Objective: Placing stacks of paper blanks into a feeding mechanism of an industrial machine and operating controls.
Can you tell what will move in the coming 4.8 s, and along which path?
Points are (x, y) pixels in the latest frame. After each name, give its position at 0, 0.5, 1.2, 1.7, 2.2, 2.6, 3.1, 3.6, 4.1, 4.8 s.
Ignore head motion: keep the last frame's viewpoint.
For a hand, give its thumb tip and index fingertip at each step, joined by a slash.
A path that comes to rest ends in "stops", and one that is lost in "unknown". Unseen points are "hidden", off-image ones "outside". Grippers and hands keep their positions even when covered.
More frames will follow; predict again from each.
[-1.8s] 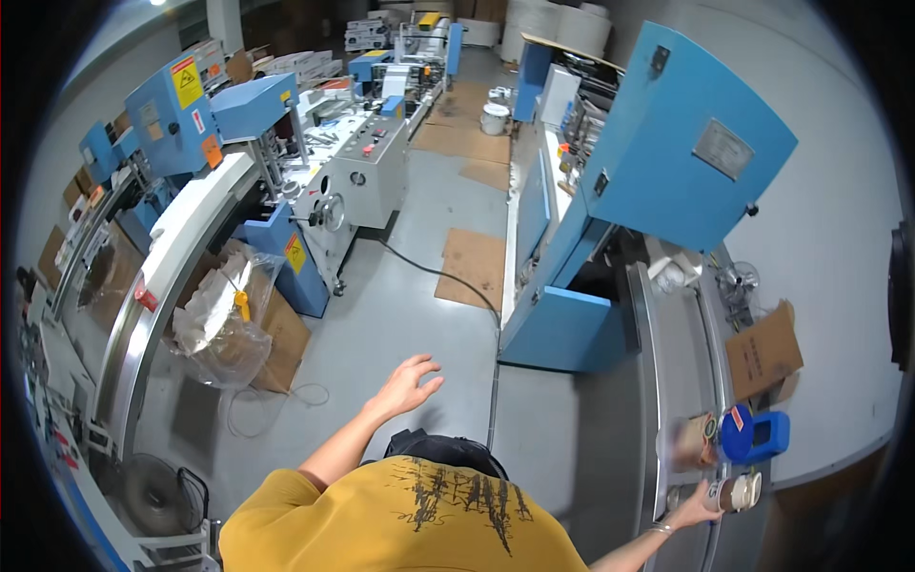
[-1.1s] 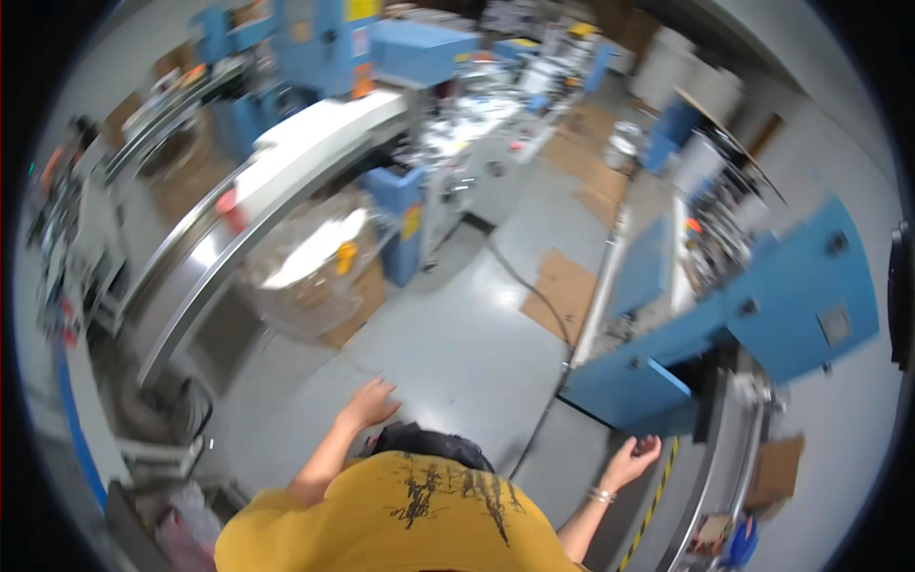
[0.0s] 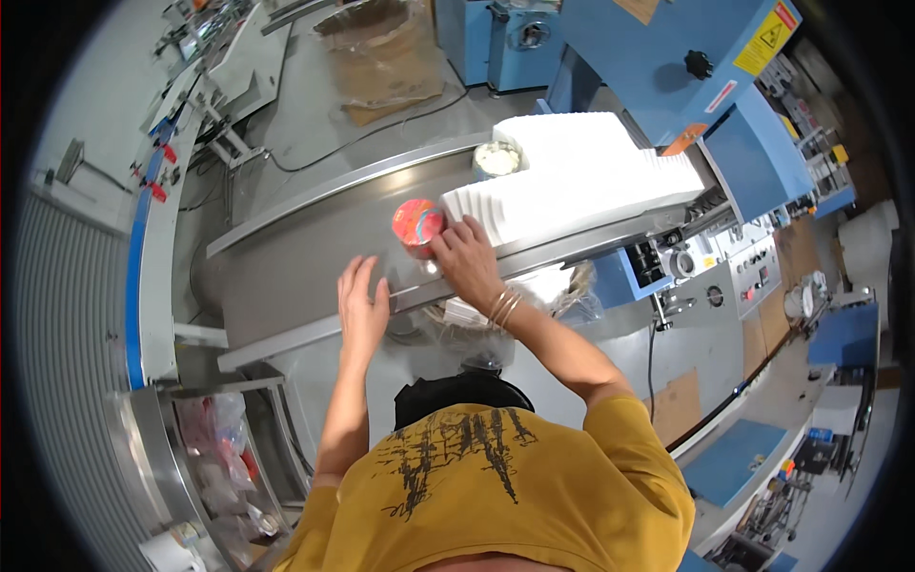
red cylindrical can: (419, 227) (398, 194) stops
long stack of white paper napkins: (550, 203) (550, 203) (550, 203) (550, 203) (547, 201) (550, 198) (545, 198) (529, 205) (404, 241) (374, 249)
left hand: (384, 284)/(375, 259) (424, 239)/(421, 208) (442, 224)/(439, 224) (438, 227)/(422, 222) unknown
right hand: (439, 252)/(440, 244) (454, 266)/(445, 244) (643, 222)/(655, 208) (639, 215)/(650, 196) (641, 213)/(650, 195) (641, 210)/(646, 196) (629, 193)/(642, 196) (613, 200)/(631, 191) (511, 208)/(516, 203) (458, 198)/(481, 181)

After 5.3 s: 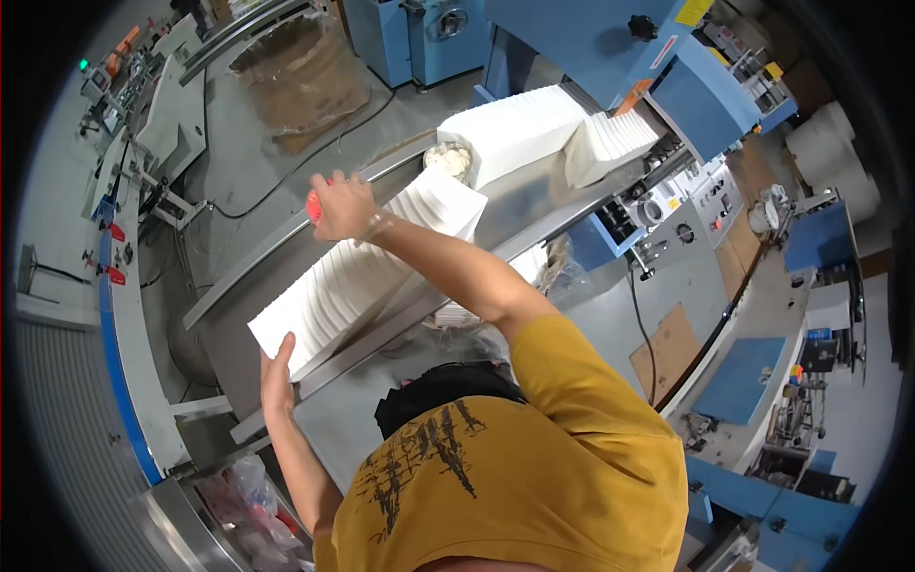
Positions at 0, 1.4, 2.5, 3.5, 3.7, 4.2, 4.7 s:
red cylindrical can: (316, 207) (556, 167) (556, 167) hidden hidden hidden hidden
long stack of white paper napkins: (365, 272) (361, 266) (303, 325) (211, 556) (216, 561) (203, 551) (215, 555)
left hand: (291, 333)/(265, 321) (272, 336)/(265, 330) (258, 366)/(259, 349) outside outside (194, 513)/(201, 505) (184, 492)/(187, 486)
right hand: (331, 226)/(331, 186) (427, 190)/(428, 206) (351, 285)/(368, 255) (174, 524)/(175, 518) (171, 534)/(176, 524) outside outside

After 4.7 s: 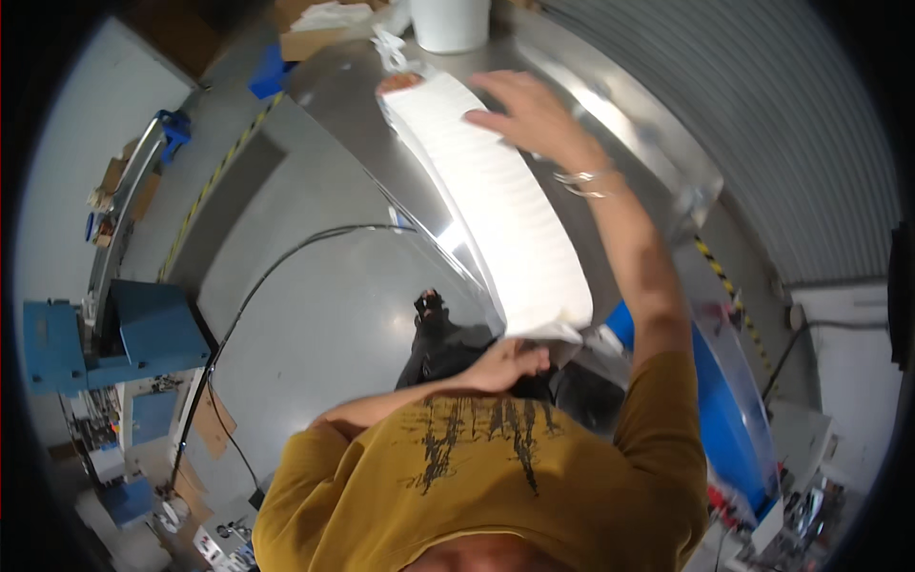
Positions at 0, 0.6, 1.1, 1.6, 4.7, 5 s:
long stack of white paper napkins: (496, 204) (513, 212) (511, 198) (515, 200) (493, 173) (489, 171)
small white napkin bundle: hidden (647, 335) (690, 343) (701, 342) (796, 468) (796, 468)
small white napkin bundle: hidden hidden hidden hidden (729, 323) (654, 305)
left hand: (543, 350)/(548, 344) (570, 354)/(589, 327) (560, 295)/(584, 275) (560, 296)/(583, 285) (534, 259)/(557, 251) (522, 244)/(541, 229)
right hand: (475, 120)/(476, 82) (592, 301)/(605, 281) (583, 299)/(601, 269) (583, 305)/(603, 271) (590, 291)/(608, 265) (643, 294)/(643, 302)

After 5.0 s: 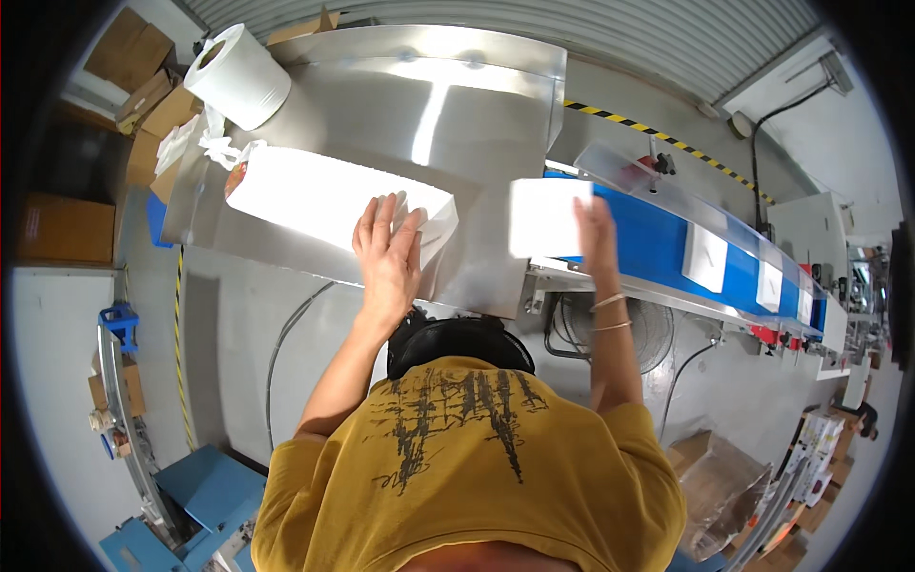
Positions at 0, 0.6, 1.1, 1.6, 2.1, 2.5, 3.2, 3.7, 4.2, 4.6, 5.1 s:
long stack of white paper napkins: (340, 202) (333, 200) (338, 205) (335, 200) (324, 195) (321, 193) (312, 193) (314, 192) (304, 191) stops
small white napkin bundle: (550, 217) (759, 284) (759, 284) (759, 284) (759, 284) (759, 284) (759, 284) hidden hidden hidden hidden
small white napkin bundle: hidden (440, 220) (537, 217) (776, 290) (776, 290) (776, 290) (776, 290) (776, 290) (776, 290) hidden hidden
small white napkin bundle: hidden hidden hidden (396, 236) (596, 225) (761, 283) stops
small white napkin bundle: hidden hidden hidden hidden hidden (395, 221) (670, 246) stops
small white napkin bundle: hidden hidden hidden hidden hidden hidden (328, 214) (576, 216) (660, 244) stops
small white napkin bundle: hidden hidden hidden hidden hidden hidden hidden hidden (307, 209) (712, 240) (712, 240)
left hand: (410, 239)/(415, 217) (419, 248)/(432, 228) (394, 236)/(403, 214) (404, 242)/(417, 221) (395, 231)/(402, 209) (400, 233)/(409, 212) (385, 233)/(396, 212) (370, 224)/(377, 204) (366, 221)/(366, 197) (362, 223)/(370, 203) (348, 216)/(351, 193)
right hand: (564, 204)/(572, 210) (465, 242)/(454, 208) (559, 202)/(563, 203) (476, 231)/(476, 199) (619, 211)/(631, 210) (452, 233)/(447, 200) (447, 229)/(441, 188) (604, 207)/(622, 206) (454, 218)/(456, 204) (569, 205)/(589, 188) (525, 202)/(532, 206)

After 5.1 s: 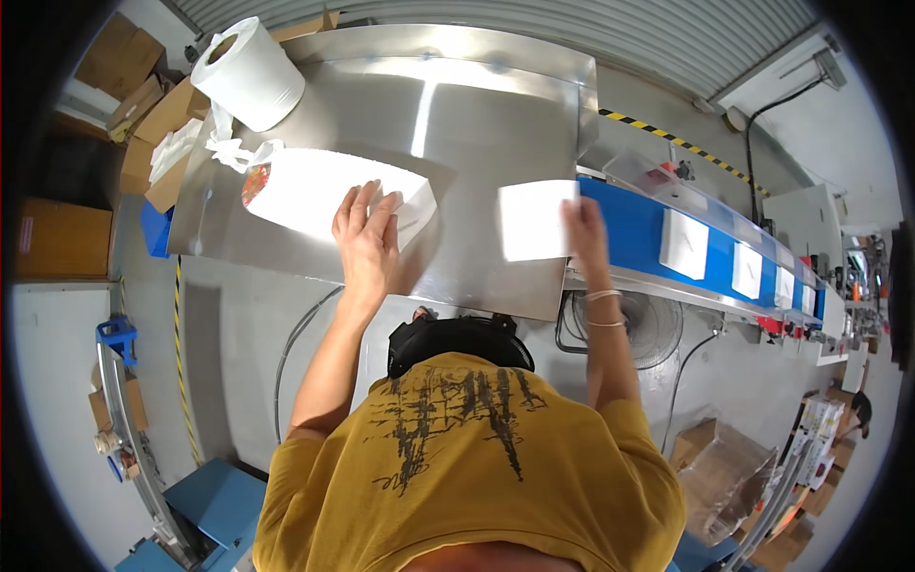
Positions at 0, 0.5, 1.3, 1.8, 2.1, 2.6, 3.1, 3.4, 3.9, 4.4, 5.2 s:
long stack of white paper napkins: (339, 194) (337, 192) (334, 192) (332, 191) (329, 191) (327, 189) (322, 183) (322, 189) (317, 186) stops
small white napkin bundle: (538, 220) (749, 264) (749, 264) (749, 264) (749, 264) (749, 264) (749, 264) (749, 264) hidden hidden hidden
small white napkin bundle: hidden (431, 214) (772, 264) (772, 264) (772, 264) (772, 264) (772, 264) (772, 264) (772, 264) hidden hidden
small white napkin bundle: hidden hidden (410, 201) (593, 213) (742, 263) (742, 263) (742, 263) (742, 263) (742, 263) (742, 263) hidden
small white napkin bundle: hidden hidden hidden hidden (394, 198) (573, 207) (670, 232) stops
small white napkin bundle: hidden hidden hidden hidden hidden hidden (372, 181) (544, 203) (747, 240) stops
small white napkin bundle: hidden hidden hidden hidden hidden hidden hidden hidden (368, 192) (571, 209) (687, 238)
left hand: (390, 221)/(394, 196) (402, 231)/(415, 209) (388, 223)/(401, 204) (372, 210)/(378, 187) (377, 217)/(390, 197) (361, 207)/(364, 183) (372, 212)/(378, 192) (345, 206)/(350, 181) (354, 209)/(363, 191) (340, 200)/(343, 180) (325, 200)/(328, 177)
right hand: (560, 207)/(566, 212) (455, 232)/(453, 188) (458, 217)/(452, 185) (611, 206)/(622, 211) (488, 214)/(491, 177) (597, 203)/(602, 210) (416, 208)/(414, 174) (583, 201)/(588, 210) (415, 193)/(412, 163) (603, 198)/(605, 201) (523, 188)/(527, 196)

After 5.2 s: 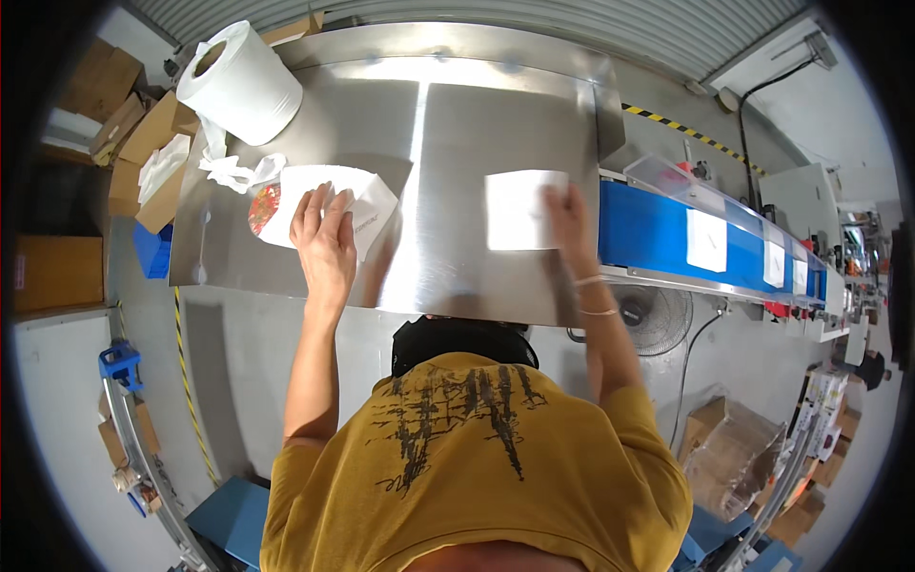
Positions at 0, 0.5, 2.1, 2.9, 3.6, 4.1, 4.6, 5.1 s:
long stack of white paper napkins: (329, 204) (322, 208) (326, 200) (326, 196) (314, 187) (467, 226) (519, 225) (511, 217)
small white napkin bundle: (523, 210) (783, 281) (783, 281) (783, 281) hidden hidden hidden hidden
small white napkin bundle: hidden (378, 216) (789, 298) (789, 298) (789, 298) (789, 298) hidden hidden
small white napkin bundle: hidden hidden (634, 221) (792, 279) (792, 279) (792, 279) (792, 279) hidden
small white napkin bundle: hidden hidden hidden (575, 212) (732, 252) stops
small white napkin bundle: hidden hidden hidden hidden (348, 213) (632, 224) (732, 252) (732, 252)
left hand: (343, 220)/(345, 195) (357, 227)/(367, 207) (328, 219)/(332, 195) (315, 213)/(317, 189) (328, 214)/(294, 183) (435, 231)/(431, 205) (497, 250)/(513, 226) (502, 256)/(514, 237)
right hand: (545, 194)/(548, 201) (443, 213)/(435, 174) (643, 206)/(663, 198) (605, 212)/(603, 201) (380, 202)/(376, 182) (645, 212)/(646, 211) (594, 233)/(605, 206) (535, 249)/(530, 227)

